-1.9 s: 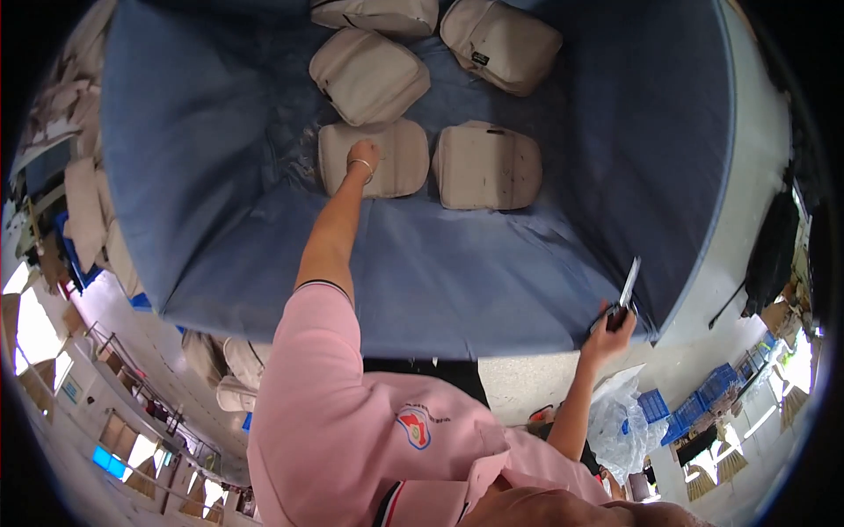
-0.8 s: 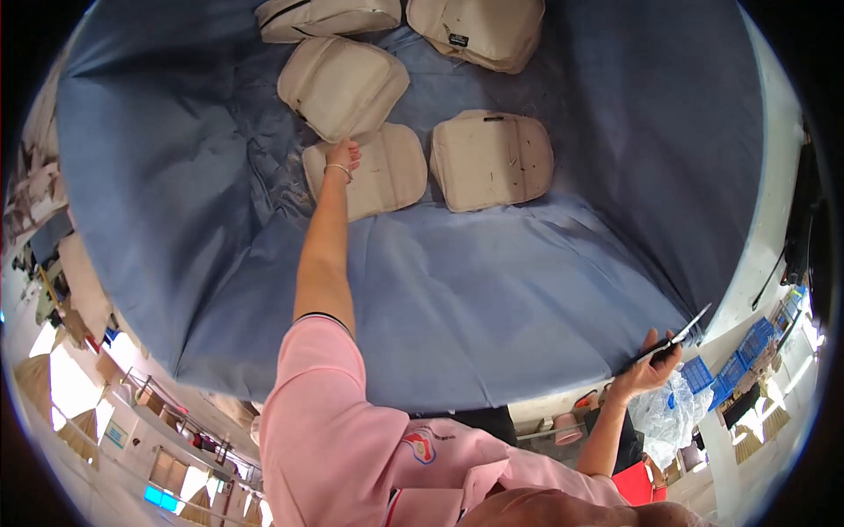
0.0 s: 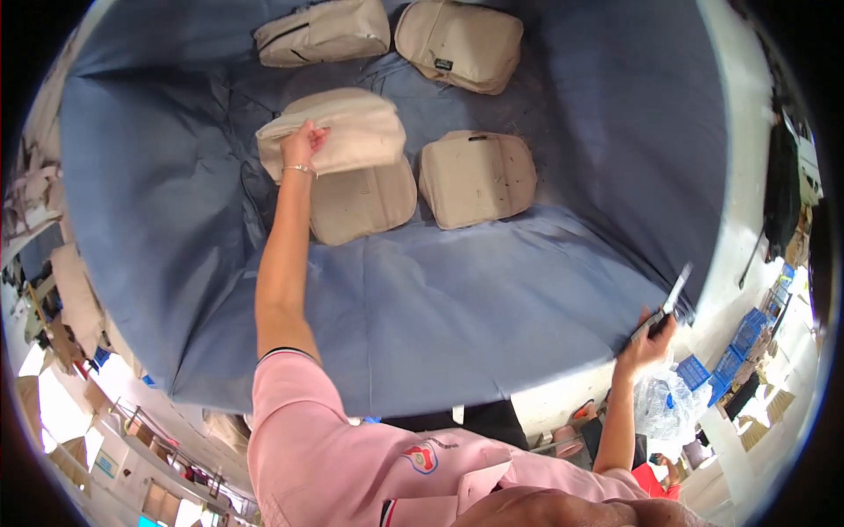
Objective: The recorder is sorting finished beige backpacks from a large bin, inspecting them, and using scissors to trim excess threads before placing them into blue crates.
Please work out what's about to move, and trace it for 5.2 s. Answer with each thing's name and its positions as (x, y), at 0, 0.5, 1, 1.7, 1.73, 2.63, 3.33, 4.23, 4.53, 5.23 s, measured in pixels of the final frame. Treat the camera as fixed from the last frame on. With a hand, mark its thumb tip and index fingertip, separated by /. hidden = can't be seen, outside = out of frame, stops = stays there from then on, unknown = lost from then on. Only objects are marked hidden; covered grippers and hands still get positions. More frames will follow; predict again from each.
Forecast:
black-handled scissors: (665, 310) (674, 347) (630, 379) (580, 395) (581, 394) (587, 389) (592, 381) (598, 371) (606, 369) (680, 271)
beige backpack with black label: (335, 132) (607, 435) (587, 413) (583, 408) (584, 409) (588, 411) (585, 409) (583, 405) (583, 406) (560, 423)
left hand: (312, 118)/(320, 126) (467, 465)/(473, 432) (499, 436)/(496, 430) (502, 424)/(499, 435) (502, 425)/(499, 436) (506, 430)/(500, 439) (508, 431)/(502, 439) (509, 429)/(503, 439) (510, 430)/(504, 438) (491, 461)/(473, 457)
right hand: (647, 312)/(663, 310) (666, 349)/(658, 338) (616, 385)/(618, 373) (577, 409)/(585, 387) (575, 410)/(584, 387) (577, 402)/(577, 393) (584, 393)/(583, 385) (588, 383)/(590, 377) (598, 380)/(595, 372) (664, 289)/(681, 275)

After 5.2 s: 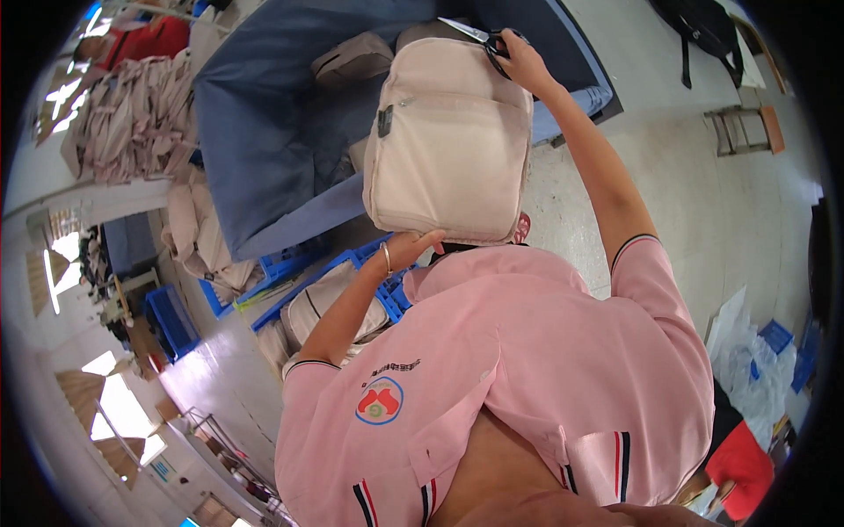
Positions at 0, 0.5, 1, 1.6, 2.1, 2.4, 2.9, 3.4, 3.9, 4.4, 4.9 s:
black-handled scissors: (488, 41) (536, 172) (526, 120) (481, 111) (475, 112) (467, 107) (484, 110) (485, 138) (503, 118) (517, 117) (571, 68)
beige backpack with black label: (451, 142) (407, 167) (418, 134) (409, 134) (406, 134) (404, 133) (399, 163) (376, 184) (282, 366) (343, 362) (334, 338)
left hand: (439, 232)/(437, 252) (319, 166)/(321, 164) (342, 128)/(340, 127) (345, 139)/(342, 134) (348, 141)/(344, 136) (347, 139)/(345, 135) (381, 102)/(363, 88) (350, 197)/(338, 186) (287, 405)/(286, 405) (353, 361)/(354, 379) (283, 246)/(284, 251)
right hand: (490, 55)/(502, 46) (519, 178)/(528, 176) (513, 136)/(535, 131) (482, 120)/(493, 109) (471, 125)/(493, 113) (466, 120)/(487, 111) (481, 124)/(494, 122) (478, 150)/(479, 143) (490, 132)/(496, 127) (507, 130)/(518, 129) (563, 84)/(574, 80)

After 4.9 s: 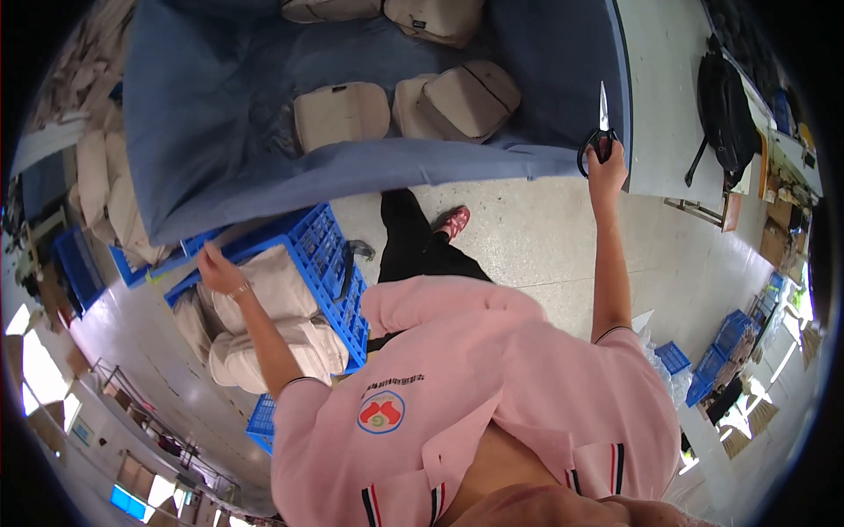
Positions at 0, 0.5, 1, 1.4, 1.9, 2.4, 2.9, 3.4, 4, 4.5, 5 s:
black-handled scissors: (603, 132) (595, 146) (592, 151) (590, 132) (634, 170) (569, 192) (580, 224) (572, 224) (568, 224) (558, 228) (558, 227)
beige backpack with black zipper stripe: (471, 99) (471, 99) (467, 84) (476, 16) (547, 128) (522, 165) (541, 196) stops
left hand: (212, 244)/(212, 247) (423, 117)/(409, 127) (446, 106)/(438, 119) (408, 40)/(400, 52) (458, 22)/(444, 33) (542, 83)/(577, 71) (595, 158)/(592, 153) (610, 164)/(604, 159) (639, 149)/(623, 144) (590, 145)/(589, 139) (589, 142)/(587, 137)
right hand: (586, 143)/(598, 144) (583, 155)/(597, 147) (583, 161)/(595, 152) (582, 140)/(596, 137) (626, 167)/(628, 153) (542, 196)/(551, 195) (558, 225)/(565, 224) (559, 230)/(570, 238) (562, 219)/(556, 231) (549, 235)/(554, 237) (547, 230)/(550, 242)

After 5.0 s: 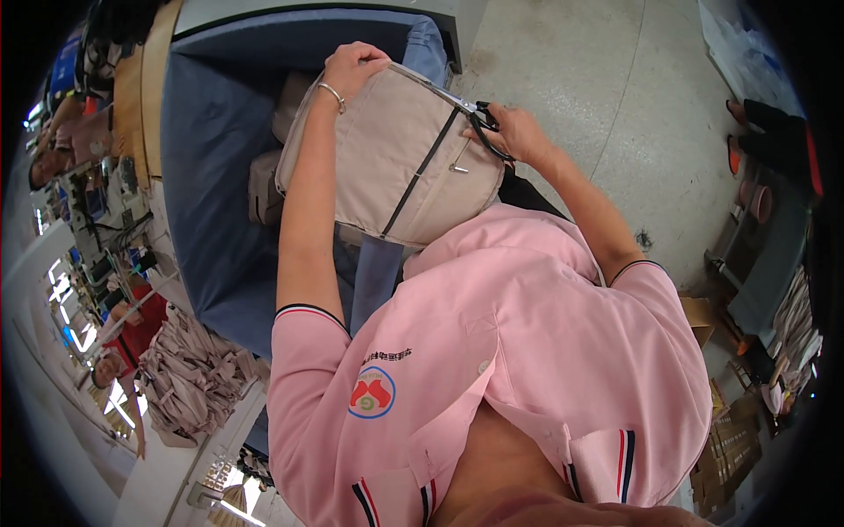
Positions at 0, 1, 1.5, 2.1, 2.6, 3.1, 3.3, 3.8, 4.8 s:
black-handled scissors: (476, 115) (467, 97) (472, 86) (472, 86) (495, 39) (437, 73) (443, 96) (485, 73) (343, 168)
beige backpack with black zipper stripe: (398, 155) (382, 162) (392, 144) (389, 134) (322, 202) (257, 252) (255, 277) (282, 185) (292, 266)
left hand: (385, 63)/(384, 59) (361, 64)/(356, 60) (389, 219)/(384, 224) (396, 213)/(394, 214) (316, 240)/(312, 239) (247, 255)/(244, 256) (248, 260)/(245, 259) (243, 127)/(239, 123) (267, 263)/(248, 258)
right hand: (467, 134)/(497, 125) (463, 111)/(474, 101) (458, 93)/(477, 92) (457, 90)/(466, 94) (483, 40)/(478, 45) (434, 97)/(421, 78) (445, 125)/(429, 111) (460, 96)/(467, 88) (353, 183)/(348, 166)

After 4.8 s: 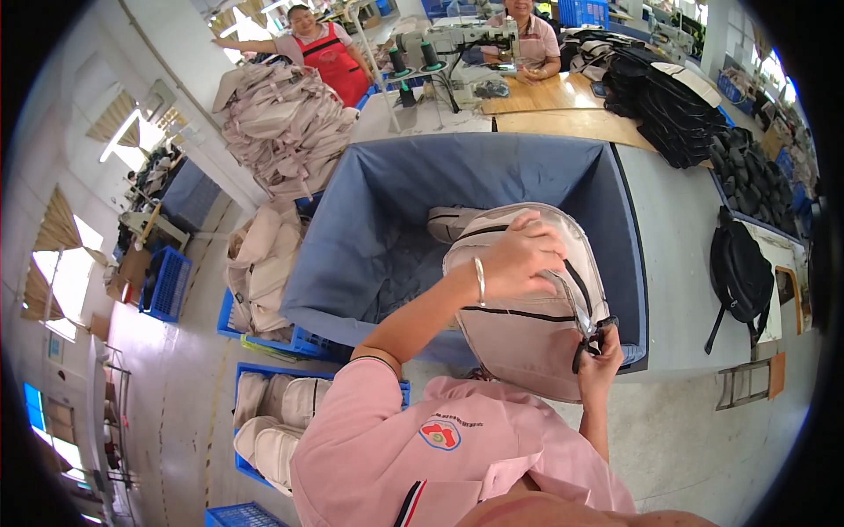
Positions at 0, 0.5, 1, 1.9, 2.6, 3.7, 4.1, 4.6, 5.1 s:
black-handled scissors: (592, 333) (591, 342) (590, 338) (588, 334) (576, 379) (569, 367) (572, 363) (601, 390) (582, 376)
beige backpack with black zipper stripe: (527, 300) (517, 295) (512, 296) (516, 325) (522, 334) (518, 331) (518, 331) (506, 325) (511, 330)
left hand: (551, 289)/(561, 278) (535, 281)/(537, 270) (541, 287)/(546, 281) (569, 284)/(569, 281) (568, 280)/(569, 281) unknown
right hand: (580, 340)/(595, 337) (582, 348)/(593, 333) (583, 347)/(590, 335) (571, 337)/(581, 344) (560, 385)/(583, 387) (555, 369)/(573, 383) (558, 366)/(574, 381) (592, 378)/(584, 388) (561, 370)/(567, 375)

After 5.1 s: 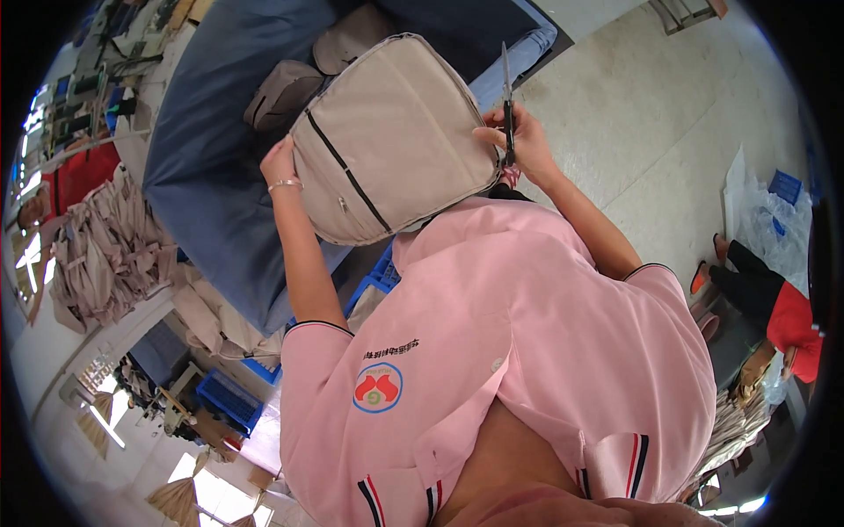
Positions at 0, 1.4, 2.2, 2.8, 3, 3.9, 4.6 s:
black-handled scissors: (509, 112) (507, 85) (525, 87) (486, 62) (487, 49) (550, 94) (508, 118)
beige backpack with black zipper stripe: (393, 140) (379, 139) (352, 129) (391, 99) (389, 120) (410, 145) (417, 157)
left hand: (290, 135)/(289, 136) (366, 227)/(364, 222) (295, 117)/(305, 124) (314, 56)/(322, 63) (322, 51)/(302, 29) (337, 89)/(329, 92) (365, 93)/(351, 94)
right hand: (480, 128)/(492, 124) (487, 109)/(496, 102) (498, 111)/(509, 104) (453, 103)/(469, 79) (457, 100)/(476, 76) (541, 132)/(561, 94) (503, 154)/(544, 125)

